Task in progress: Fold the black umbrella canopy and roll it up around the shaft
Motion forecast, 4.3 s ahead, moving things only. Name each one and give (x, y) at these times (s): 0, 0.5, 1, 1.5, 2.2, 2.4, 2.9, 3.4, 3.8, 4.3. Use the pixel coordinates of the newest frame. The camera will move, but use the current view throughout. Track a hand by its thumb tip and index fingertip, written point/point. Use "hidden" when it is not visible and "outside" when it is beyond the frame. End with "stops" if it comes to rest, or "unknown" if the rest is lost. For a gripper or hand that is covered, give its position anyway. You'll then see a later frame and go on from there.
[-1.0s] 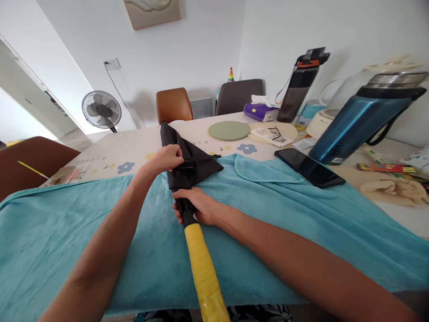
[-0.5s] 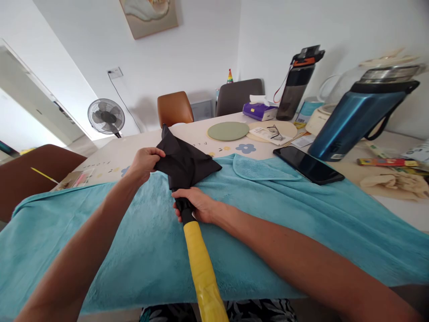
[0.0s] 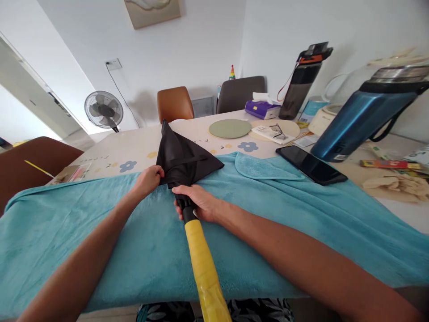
left hand: (157, 177)/(163, 178) (164, 177)/(166, 179) (166, 177)/(167, 179) (172, 174)/(174, 176) (173, 178)/(173, 185) (172, 179)/(172, 186) (169, 176)/(171, 181) (163, 172)/(169, 163) stops
right hand: (173, 190)/(177, 195) (176, 183)/(176, 195) (177, 184)/(177, 195) (178, 180)/(178, 191) (177, 180)/(177, 189) (177, 181)/(177, 190) (177, 183)/(177, 193) (175, 188)/(177, 197) stops

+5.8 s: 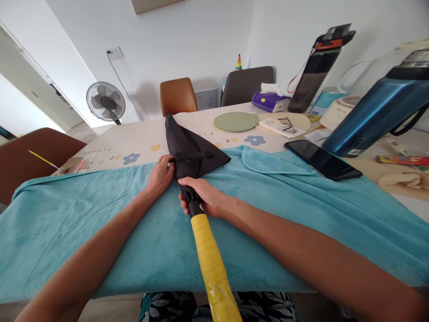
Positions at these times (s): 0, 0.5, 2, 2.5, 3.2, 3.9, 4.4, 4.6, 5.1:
left hand: (171, 164)/(176, 159) (172, 162)/(176, 158) (165, 154)/(163, 162) (179, 147)/(181, 147) (218, 152)/(224, 155) (175, 136)/(180, 135) (168, 163)/(172, 166) (170, 163)/(174, 166) (173, 164)/(174, 172)

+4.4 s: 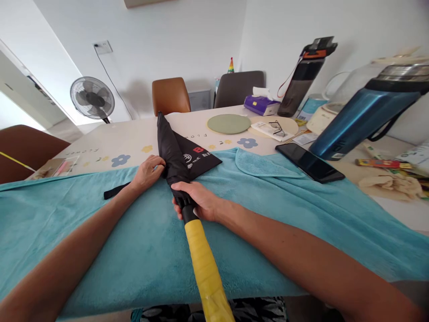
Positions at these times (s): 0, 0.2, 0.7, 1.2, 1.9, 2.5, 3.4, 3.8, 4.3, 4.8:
left hand: (160, 166)/(164, 169) (162, 166)/(166, 168) (166, 167)/(167, 175) (166, 173)/(170, 175) (170, 173)/(174, 170) (169, 173)/(171, 174) (169, 173)/(170, 176) stops

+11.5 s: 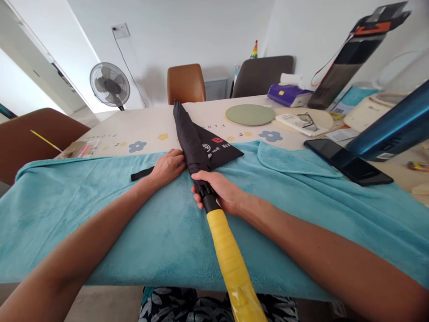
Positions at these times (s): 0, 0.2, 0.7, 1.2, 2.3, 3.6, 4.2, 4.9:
left hand: (185, 161)/(184, 167) (184, 160)/(185, 164) (200, 145)/(204, 144) (223, 152)/(232, 150) (180, 146)/(184, 144) (172, 157)/(175, 160) (178, 159)/(182, 163) (185, 160)/(185, 165)
right hand: (192, 177)/(195, 183) (193, 176)/(195, 183) (193, 177)/(196, 182) (194, 179)/(195, 180) (192, 178)/(195, 181) (192, 178)/(195, 181) (202, 162)/(195, 180) (204, 161)/(197, 176)

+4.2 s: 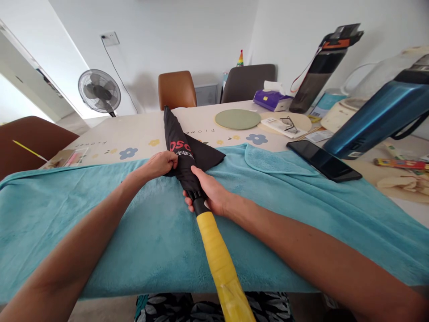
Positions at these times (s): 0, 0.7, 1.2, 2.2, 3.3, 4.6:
left hand: (169, 164)/(173, 168) (176, 166)/(176, 170) (185, 142)/(193, 142) (205, 143)/(211, 142) (169, 156)/(177, 158) (182, 148)/(177, 165)
right hand: (191, 167)/(185, 184) (193, 166)/(187, 181) (193, 167)/(187, 181) (190, 169)/(186, 181) (181, 179)/(185, 185) (183, 182)/(186, 183)

